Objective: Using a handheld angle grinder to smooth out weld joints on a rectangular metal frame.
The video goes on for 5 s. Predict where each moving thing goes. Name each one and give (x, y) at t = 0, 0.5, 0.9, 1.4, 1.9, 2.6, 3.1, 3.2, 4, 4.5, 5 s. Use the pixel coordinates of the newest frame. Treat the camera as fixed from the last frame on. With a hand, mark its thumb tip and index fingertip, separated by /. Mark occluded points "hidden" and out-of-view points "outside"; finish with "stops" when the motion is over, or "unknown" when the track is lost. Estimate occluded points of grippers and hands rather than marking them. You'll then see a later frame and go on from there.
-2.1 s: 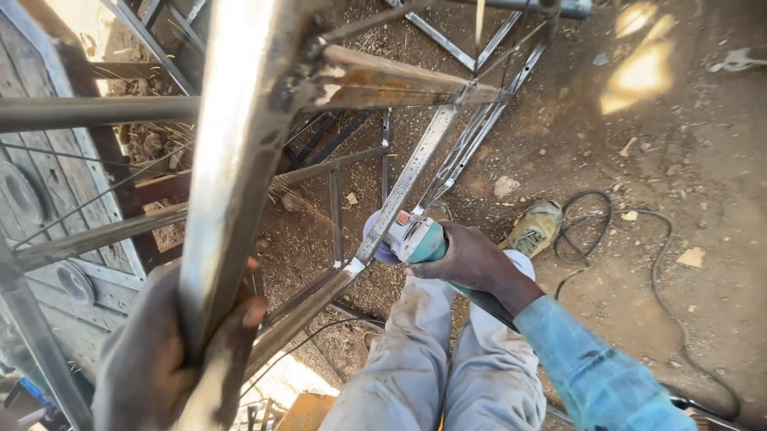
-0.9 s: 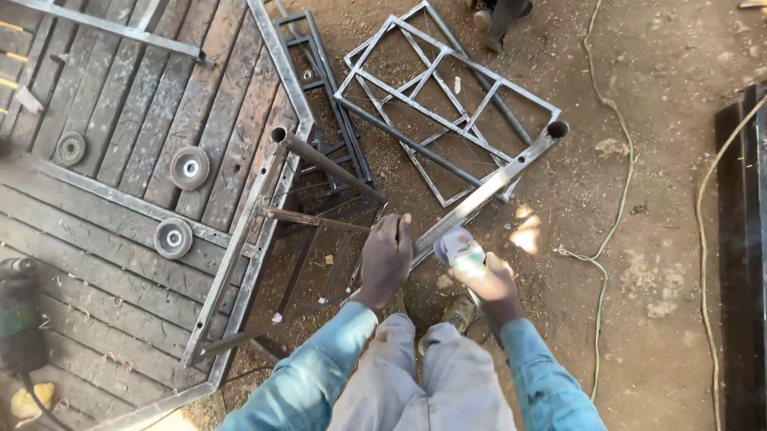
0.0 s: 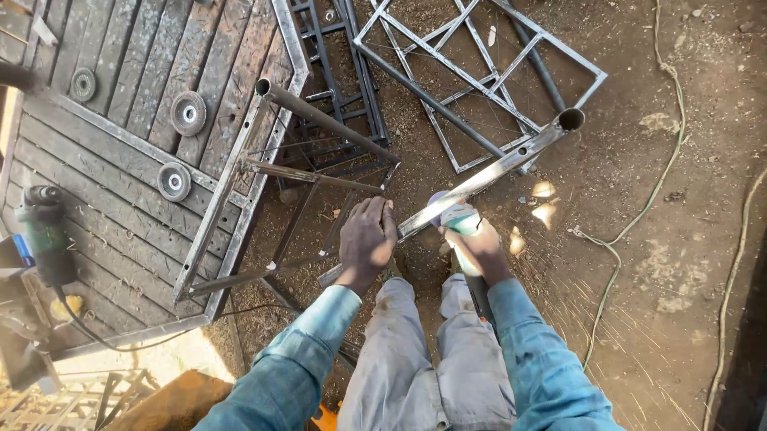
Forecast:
teal and silver angle grinder: (465, 233) (448, 247) (467, 237) (461, 246) (466, 243) (469, 240) (444, 254) (447, 252) (438, 249) (413, 255) (400, 259)
left hand: (387, 205)/(389, 213) (391, 214)/(393, 218) (389, 214)/(394, 219) (389, 212)/(391, 216) (391, 215)/(394, 223) (388, 215)/(391, 224) (387, 214)/(391, 222) (388, 214)/(391, 222) (386, 210)/(387, 213) (378, 202)/(382, 204) (377, 200)/(367, 180)
right hand: (426, 226)/(448, 220) (415, 236)/(430, 234) (435, 234)/(457, 227) (431, 241)/(448, 238) (433, 239)/(452, 237) (432, 232)/(456, 230) (416, 249)/(435, 245) (424, 243)/(434, 248) (407, 249)/(418, 246) (403, 275)/(432, 249) (396, 272)/(413, 247)

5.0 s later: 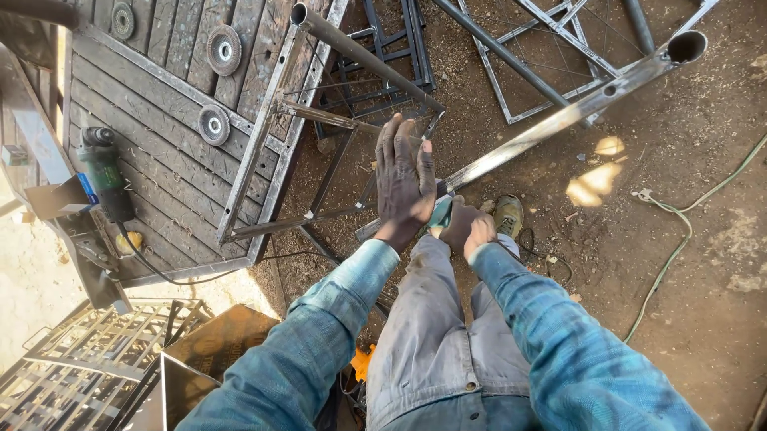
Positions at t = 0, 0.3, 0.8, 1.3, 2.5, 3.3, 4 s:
teal and silver angle grinder: (442, 214) (442, 214) (462, 207) (438, 218) (449, 228) (442, 237) (443, 235)
right hand: (437, 227)/(457, 202) (438, 229)/(455, 204) (452, 227)/(485, 203) (430, 233)/(453, 206) (440, 242)/(465, 216) (433, 260)/(455, 231) (432, 256)/(455, 229)

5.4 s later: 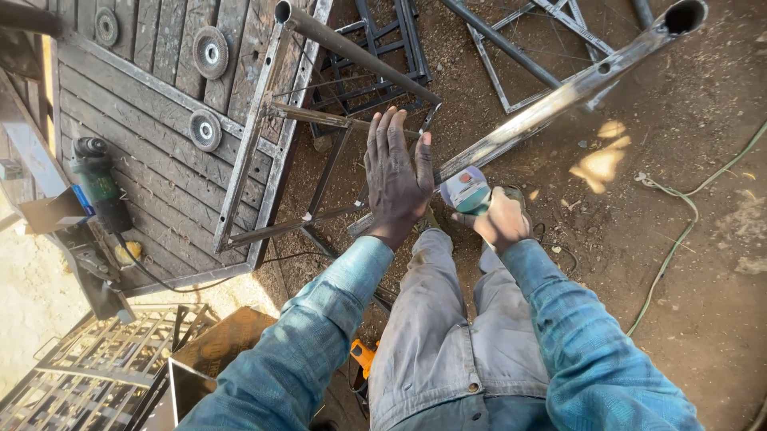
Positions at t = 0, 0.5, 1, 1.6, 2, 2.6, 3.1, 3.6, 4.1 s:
teal and silver angle grinder: (475, 201) (539, 204) (547, 210) (576, 210) (661, 249) (754, 330) (556, 319) (461, 310) (406, 314)
rectangular welded metal frame: (515, 129) (514, 144) (500, 136) (498, 130) (524, 159) (514, 181) (512, 188) (516, 192) (508, 189)
left hand: (426, 140)/(406, 113) (427, 144)/(408, 121) (414, 135)/(409, 129) (418, 141)/(418, 155) (442, 163)/(436, 192) (392, 257)/(384, 244) (389, 260)/(386, 242) (395, 263)/(390, 247) (397, 258)/(393, 245)
right hand: (448, 205)/(486, 191) (508, 210)/(543, 203) (514, 201)/(543, 185) (542, 207)/(563, 193) (638, 229)/(660, 220) (704, 335)/(734, 297) (527, 359)/(578, 307) (444, 353)/(489, 305) (380, 352)/(442, 304)

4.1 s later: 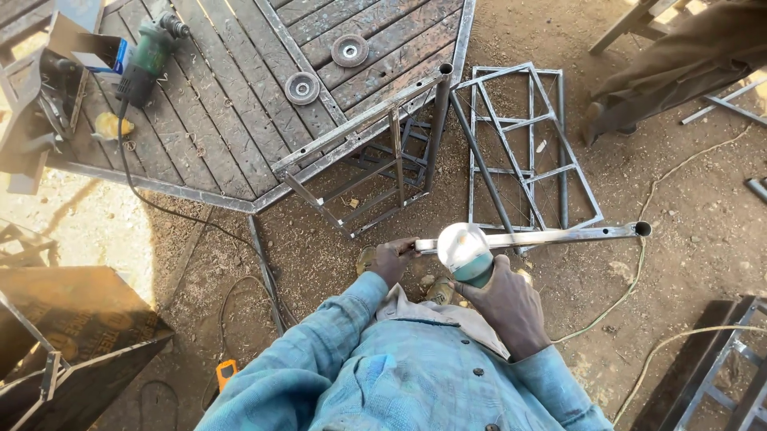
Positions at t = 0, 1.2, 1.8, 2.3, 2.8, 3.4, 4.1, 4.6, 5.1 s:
teal and silver angle grinder: (472, 263) (462, 241) (450, 241) (445, 240) (444, 242) (458, 241) (467, 239) (476, 239) (487, 241)
right hand: (447, 279)/(491, 271) (435, 255)/(478, 253) (423, 260)/(467, 255) (423, 260)/(463, 259) (420, 260)/(463, 262) (431, 256)/(474, 255) (441, 255)/(485, 253) (450, 253)/(492, 257) (457, 254)/(499, 262)

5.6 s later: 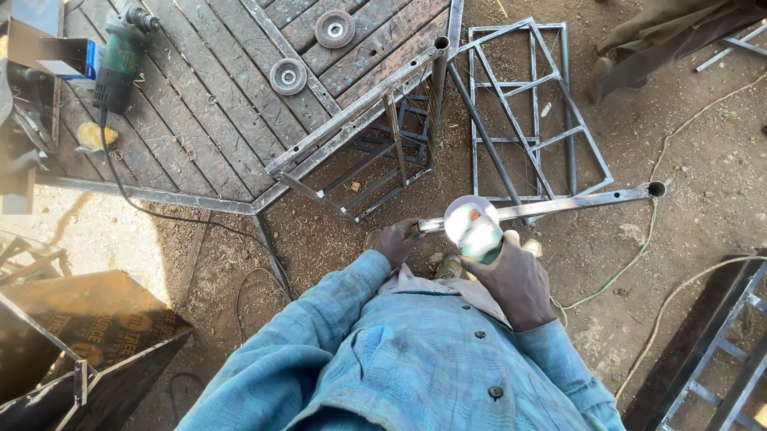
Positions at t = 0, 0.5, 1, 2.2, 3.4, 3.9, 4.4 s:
teal and silver angle grinder: (481, 237) (516, 235) (479, 236) (530, 237) (541, 236) (560, 238) (560, 240)
rectangular welded metal frame: (535, 208) (540, 209) (533, 210) (552, 209) (533, 215) stops
right hand: (454, 257)/(497, 252) (485, 248)/(529, 248) (458, 258)/(496, 246) (499, 253)/(546, 251) (512, 250)/(558, 250) (529, 255)/(573, 252) (532, 257)/(573, 250)

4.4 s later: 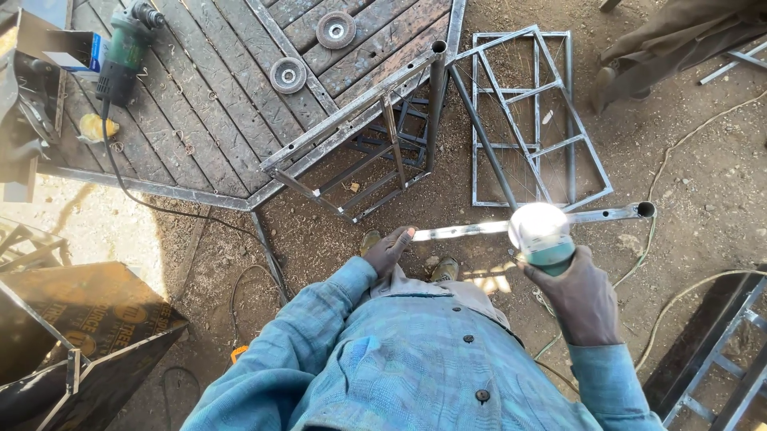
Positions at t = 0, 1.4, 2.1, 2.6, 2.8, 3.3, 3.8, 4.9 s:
teal and silver angle grinder: (548, 247) (556, 244) (557, 240) (605, 241) (592, 243) (607, 247) (562, 250) (635, 240)
right hand: (519, 263)/(561, 258) (525, 263)/(567, 258) (535, 258)/(572, 249) (572, 255)/(612, 246) (565, 259)/(605, 250) (573, 259)/(614, 256) (536, 266)/(578, 263) (600, 252)/(643, 249)

